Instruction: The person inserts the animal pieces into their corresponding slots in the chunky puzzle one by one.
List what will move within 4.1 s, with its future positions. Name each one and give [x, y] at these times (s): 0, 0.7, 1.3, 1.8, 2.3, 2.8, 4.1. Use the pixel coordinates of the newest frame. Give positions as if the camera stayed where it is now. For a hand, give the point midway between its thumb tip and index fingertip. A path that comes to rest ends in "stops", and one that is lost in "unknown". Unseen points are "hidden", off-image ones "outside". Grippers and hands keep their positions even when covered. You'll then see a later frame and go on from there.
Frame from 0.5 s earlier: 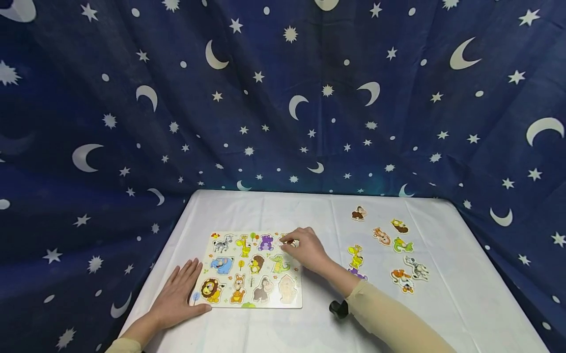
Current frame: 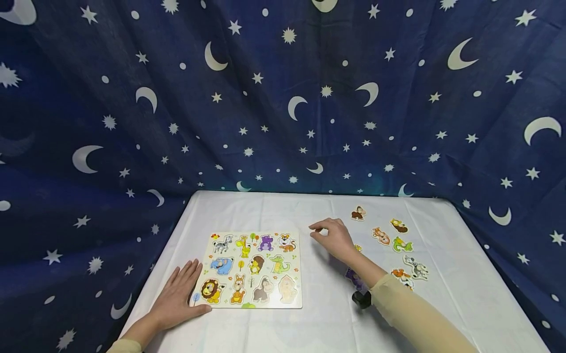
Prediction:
right hand: [312, 232] [343, 217] [361, 208] [368, 212] [365, 214] [365, 215] [360, 216]

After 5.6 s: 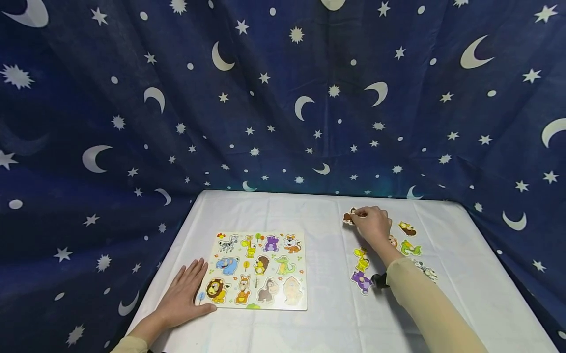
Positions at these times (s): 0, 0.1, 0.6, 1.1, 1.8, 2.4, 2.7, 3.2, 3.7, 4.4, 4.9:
brown gorilla puzzle piece: [350, 217] [347, 218] [329, 225] [304, 246] [279, 283] [271, 289] [268, 291] stops
right hand: [358, 216] [354, 217] [334, 225] [308, 248] [281, 281] [273, 287] [272, 291] [269, 293] [269, 293] [269, 293] [273, 289]

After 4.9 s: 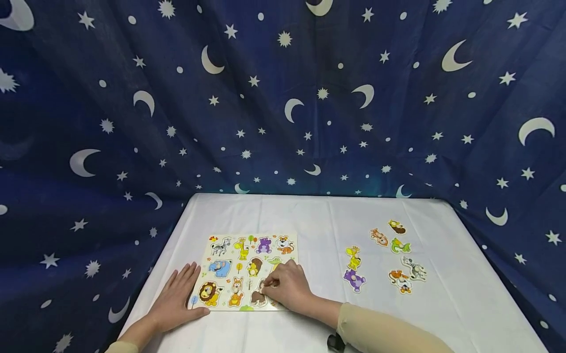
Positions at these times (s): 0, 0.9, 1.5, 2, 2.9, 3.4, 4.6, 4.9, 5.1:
right hand: [266, 289] [328, 235] [361, 238] [363, 252] [361, 259] stops

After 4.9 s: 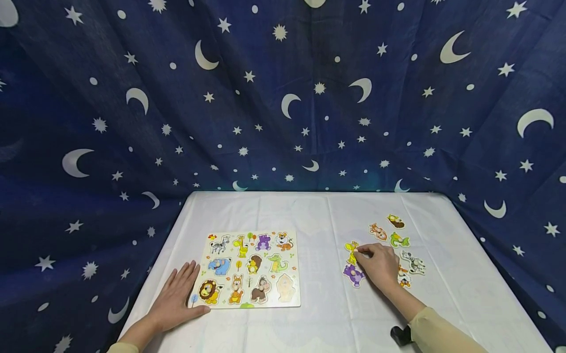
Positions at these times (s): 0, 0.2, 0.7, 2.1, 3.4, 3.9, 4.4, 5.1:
yellow giraffe puzzle piece: [352, 252] [352, 252] [353, 247] [305, 228] [265, 232] [257, 234] [249, 236] [243, 245]
right hand: [360, 254] [360, 254] [361, 248] [311, 227] [269, 232] [261, 233] [253, 236] [248, 242]

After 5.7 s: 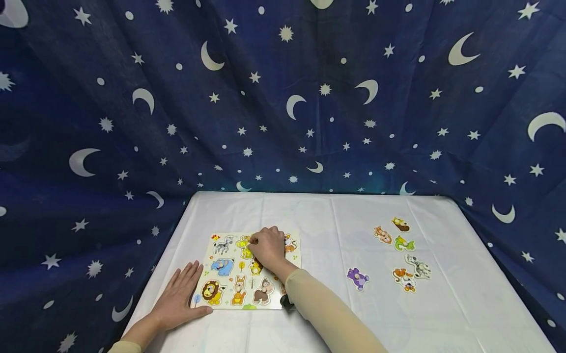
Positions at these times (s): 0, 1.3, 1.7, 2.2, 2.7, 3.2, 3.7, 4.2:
right hand: [249, 246] [246, 246] [247, 246] [248, 245] [248, 245] [254, 239] [275, 233] [309, 223]

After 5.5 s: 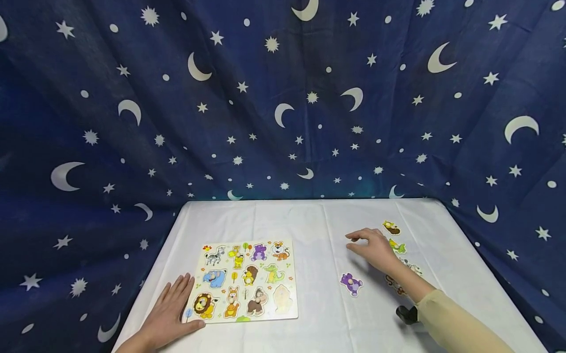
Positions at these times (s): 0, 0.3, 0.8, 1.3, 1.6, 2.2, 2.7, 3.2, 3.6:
purple hippo puzzle piece: [351, 284] [351, 284] [349, 283] [350, 283] [349, 283] [349, 283] [349, 283] [348, 280] [343, 257]
right hand: [350, 243] [348, 261] [352, 280] [353, 283] [353, 283] [353, 284] [353, 284] [352, 281] [345, 259]

